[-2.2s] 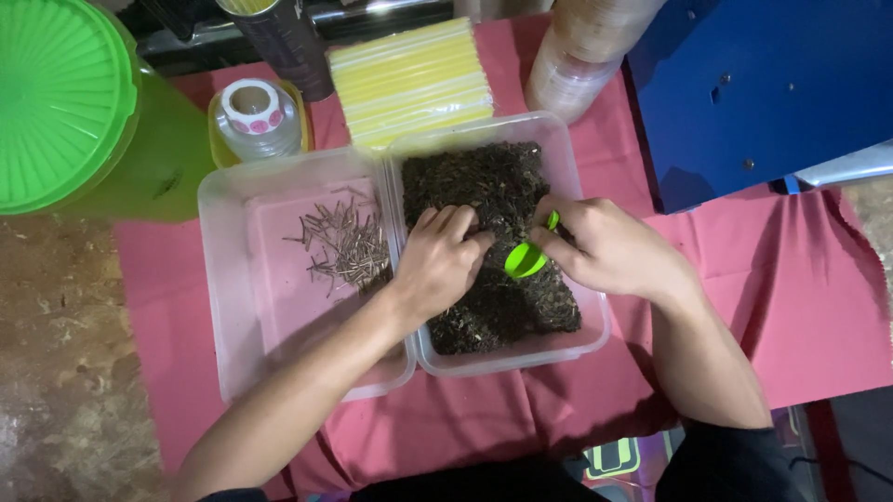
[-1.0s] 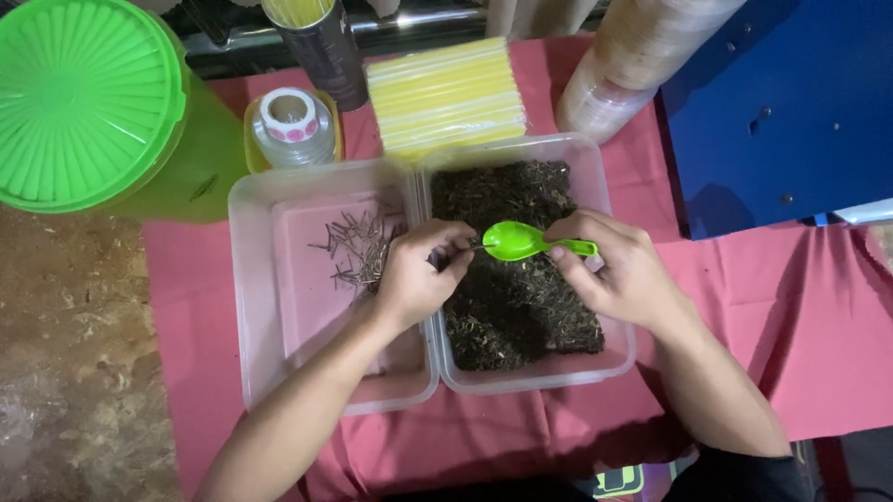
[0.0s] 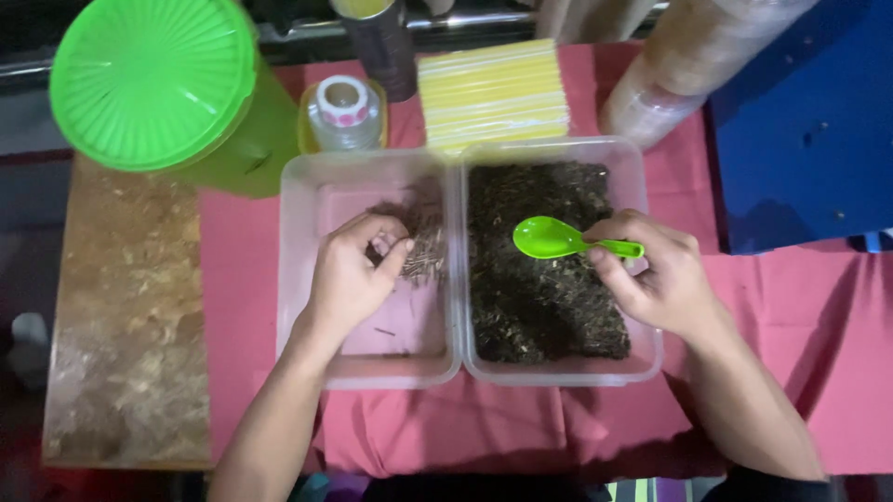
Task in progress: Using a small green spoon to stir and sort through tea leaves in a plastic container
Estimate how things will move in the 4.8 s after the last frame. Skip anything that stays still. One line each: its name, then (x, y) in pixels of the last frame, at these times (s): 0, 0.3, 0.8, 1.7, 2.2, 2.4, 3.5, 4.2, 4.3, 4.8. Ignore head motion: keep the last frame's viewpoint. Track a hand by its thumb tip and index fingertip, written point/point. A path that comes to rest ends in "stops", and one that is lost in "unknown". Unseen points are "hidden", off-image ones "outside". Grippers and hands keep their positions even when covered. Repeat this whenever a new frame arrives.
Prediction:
small green plastic spoon: (568, 241) (574, 244) (600, 294) (591, 287) (567, 269) (572, 261) (579, 235) (570, 235) (587, 221) (568, 220)
thin brown tea stem: hidden hidden hidden hidden hidden hidden (541, 243) (527, 250) (523, 254) (518, 250)
left hand: (406, 242)/(406, 237) (404, 255)/(406, 238) (517, 269)/(518, 264) (512, 248)/(521, 250) (504, 240)/(513, 241) (505, 243)/(512, 242) (518, 253)/(523, 249) (521, 253)/(516, 257) (518, 253)/(514, 258) (514, 251)/(511, 249)
right hand: (590, 246)/(589, 246) (596, 247)/(592, 241) (607, 284)/(602, 284) (604, 286)/(603, 285) (576, 268)/(570, 269) (586, 262)/(581, 258) (605, 235)/(595, 233) (586, 243)/(584, 242) (602, 237)/(596, 232) (587, 238)/(575, 232)

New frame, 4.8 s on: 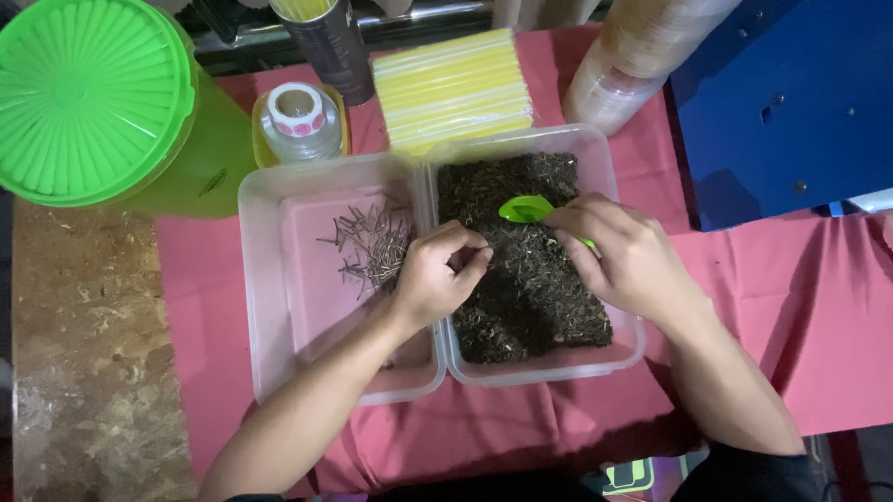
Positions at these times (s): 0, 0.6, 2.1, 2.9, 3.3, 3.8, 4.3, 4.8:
small green plastic spoon: (539, 213) (527, 221) (503, 328) (528, 263) (574, 241) (589, 235) (598, 205) (584, 231)
thin brown tea stem: (493, 247) (425, 247) hidden hidden hidden hidden hidden hidden
left hand: (489, 248)/(485, 246) (421, 257)/(416, 255) (458, 250)/(453, 243) (453, 240)/(462, 223) (444, 225)/(456, 209) (466, 251)/(469, 238) (480, 266)/(487, 259) (464, 241)/(473, 233)
right hand: (559, 230)/(547, 225) (546, 239)/(538, 233) (497, 312)/(507, 327) (530, 255)/(528, 260) (584, 223)/(581, 233) (602, 229)/(604, 228) (628, 217)/(602, 191) (579, 237)/(577, 231)

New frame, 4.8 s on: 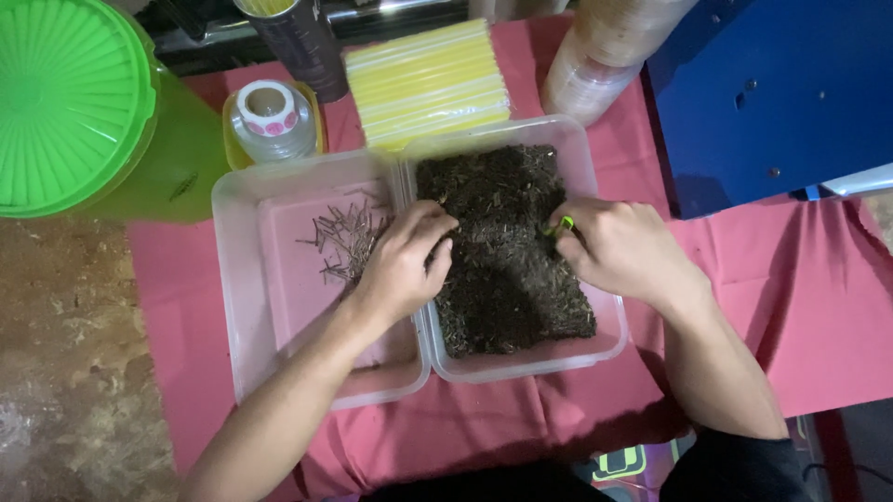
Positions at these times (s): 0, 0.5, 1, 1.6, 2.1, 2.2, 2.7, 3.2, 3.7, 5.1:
small green plastic spoon: (565, 224) (517, 209) (494, 215) (522, 210) (521, 247) (529, 241) (507, 194) (540, 224) (513, 183) (530, 223)
left hand: (446, 239)/(455, 230) (430, 229)/(445, 226) (408, 229)/(440, 222) (425, 224)/(437, 233) (420, 225)/(436, 237) (418, 224)/(436, 237) (425, 225)/(436, 236) (427, 226)/(437, 233) (426, 228)/(438, 239) (439, 227)/(442, 220)
right hand: (560, 231)/(558, 225) (543, 229)/(524, 223) (522, 236)/(509, 229) (548, 229)/(528, 218) (545, 256)/(521, 250) (560, 250)/(530, 243) (530, 212)/(513, 209) (571, 241)/(549, 221) (530, 202)/(519, 185) (563, 214)/(541, 210)

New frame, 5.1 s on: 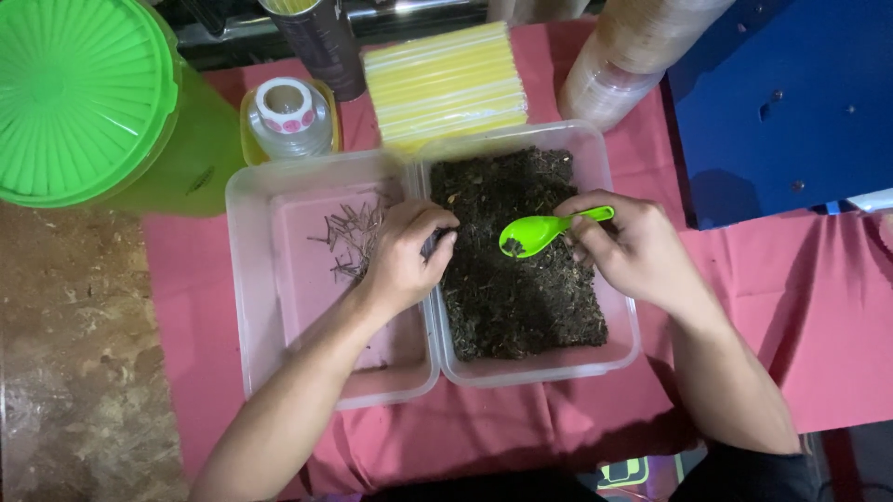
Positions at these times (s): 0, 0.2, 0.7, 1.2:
small green plastic spoon: (546, 230) (543, 232) (529, 218) (510, 225)
left hand: (452, 231)/(456, 224) (452, 231)/(456, 224) (471, 243)/(460, 239) (479, 241)/(455, 249)
right hand: (580, 223)/(558, 217) (577, 222)/(557, 216) (568, 219)/(546, 206) (545, 228)/(529, 217)

